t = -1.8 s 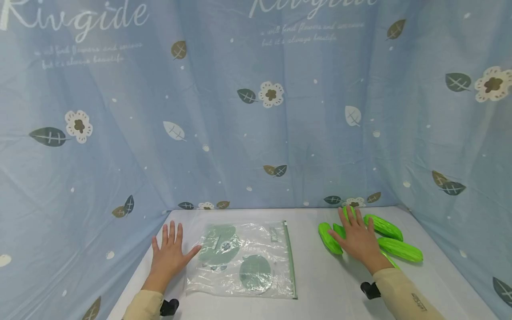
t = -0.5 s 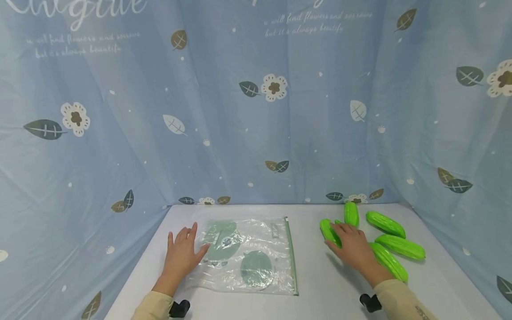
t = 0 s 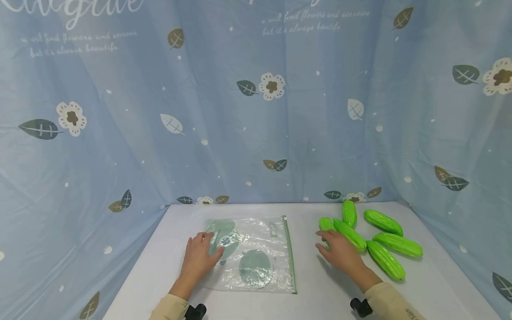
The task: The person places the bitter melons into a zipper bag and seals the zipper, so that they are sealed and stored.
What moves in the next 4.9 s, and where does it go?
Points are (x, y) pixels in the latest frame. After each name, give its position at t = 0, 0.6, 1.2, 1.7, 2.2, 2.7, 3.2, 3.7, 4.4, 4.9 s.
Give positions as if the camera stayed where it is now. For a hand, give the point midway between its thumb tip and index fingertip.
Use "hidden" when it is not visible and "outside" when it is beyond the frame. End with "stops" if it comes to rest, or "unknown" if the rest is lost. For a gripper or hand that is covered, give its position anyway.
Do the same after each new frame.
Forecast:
left hand: (215, 244) (237, 244) (258, 255) (269, 247) (278, 241) (284, 240) (283, 241) (280, 245) (282, 252) (275, 241)
right hand: (316, 243) (297, 251) (288, 250) stops

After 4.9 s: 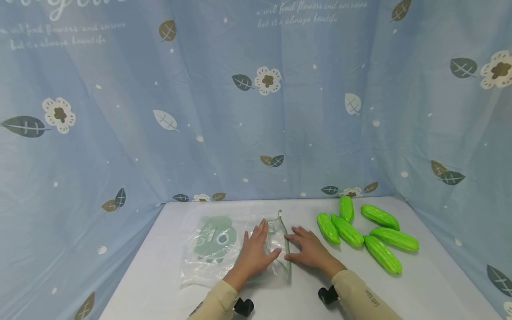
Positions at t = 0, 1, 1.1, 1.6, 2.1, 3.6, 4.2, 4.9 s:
green bitter melon: (328, 228) (328, 228) (328, 228) (328, 228) (328, 228) (327, 228) (327, 229) (314, 245)
right hand: (283, 250) (288, 250) (289, 250) (294, 246) (302, 242) (324, 230) (324, 232) (312, 246)

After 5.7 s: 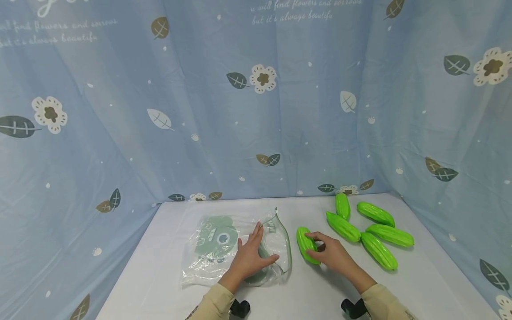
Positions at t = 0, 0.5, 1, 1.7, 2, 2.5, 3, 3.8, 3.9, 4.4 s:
green bitter melon: (308, 245) (307, 245) (302, 242) (288, 243) (285, 243) (284, 242) (279, 243) (272, 241) stops
right hand: (305, 246) (304, 246) (299, 243) (285, 244) (282, 244) (282, 241) (277, 241) stops

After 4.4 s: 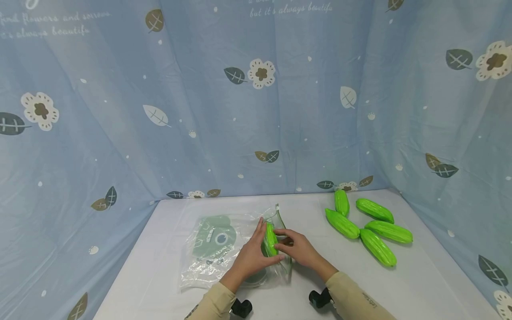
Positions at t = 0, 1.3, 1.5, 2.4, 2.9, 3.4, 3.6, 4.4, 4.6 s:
green bitter melon: (343, 224) (343, 224) (343, 224) (343, 224) (342, 224) (342, 224) (341, 225) (324, 232) (319, 235)
right hand: (272, 241) (304, 243) (311, 242) (337, 226) (342, 225) (340, 227) (339, 227) (322, 236) (317, 239)

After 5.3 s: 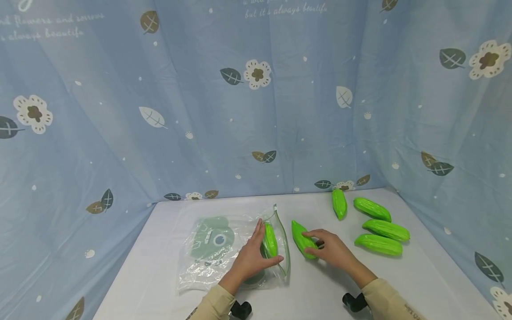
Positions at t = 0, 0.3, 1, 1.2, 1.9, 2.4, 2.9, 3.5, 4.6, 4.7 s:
green bitter melon: (304, 240) (304, 240) (304, 240) (302, 238) (292, 239) (286, 238) (282, 238) (277, 240) (270, 239) (270, 239)
right hand: (303, 245) (302, 244) (302, 244) (300, 243) (292, 244) (285, 244) (281, 241) (276, 243) (271, 241) (271, 241)

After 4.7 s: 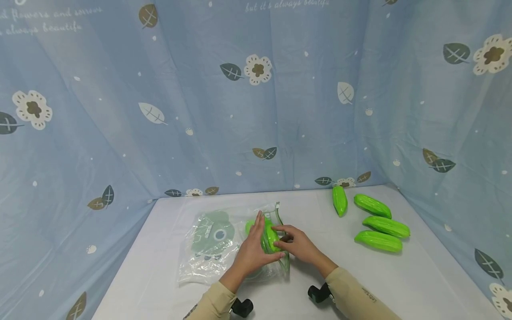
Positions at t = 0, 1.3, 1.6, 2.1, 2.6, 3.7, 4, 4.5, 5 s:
right hand: (271, 237) (278, 238) (286, 239) (304, 237) (322, 238) (371, 235) (376, 239) (380, 243) (372, 242)

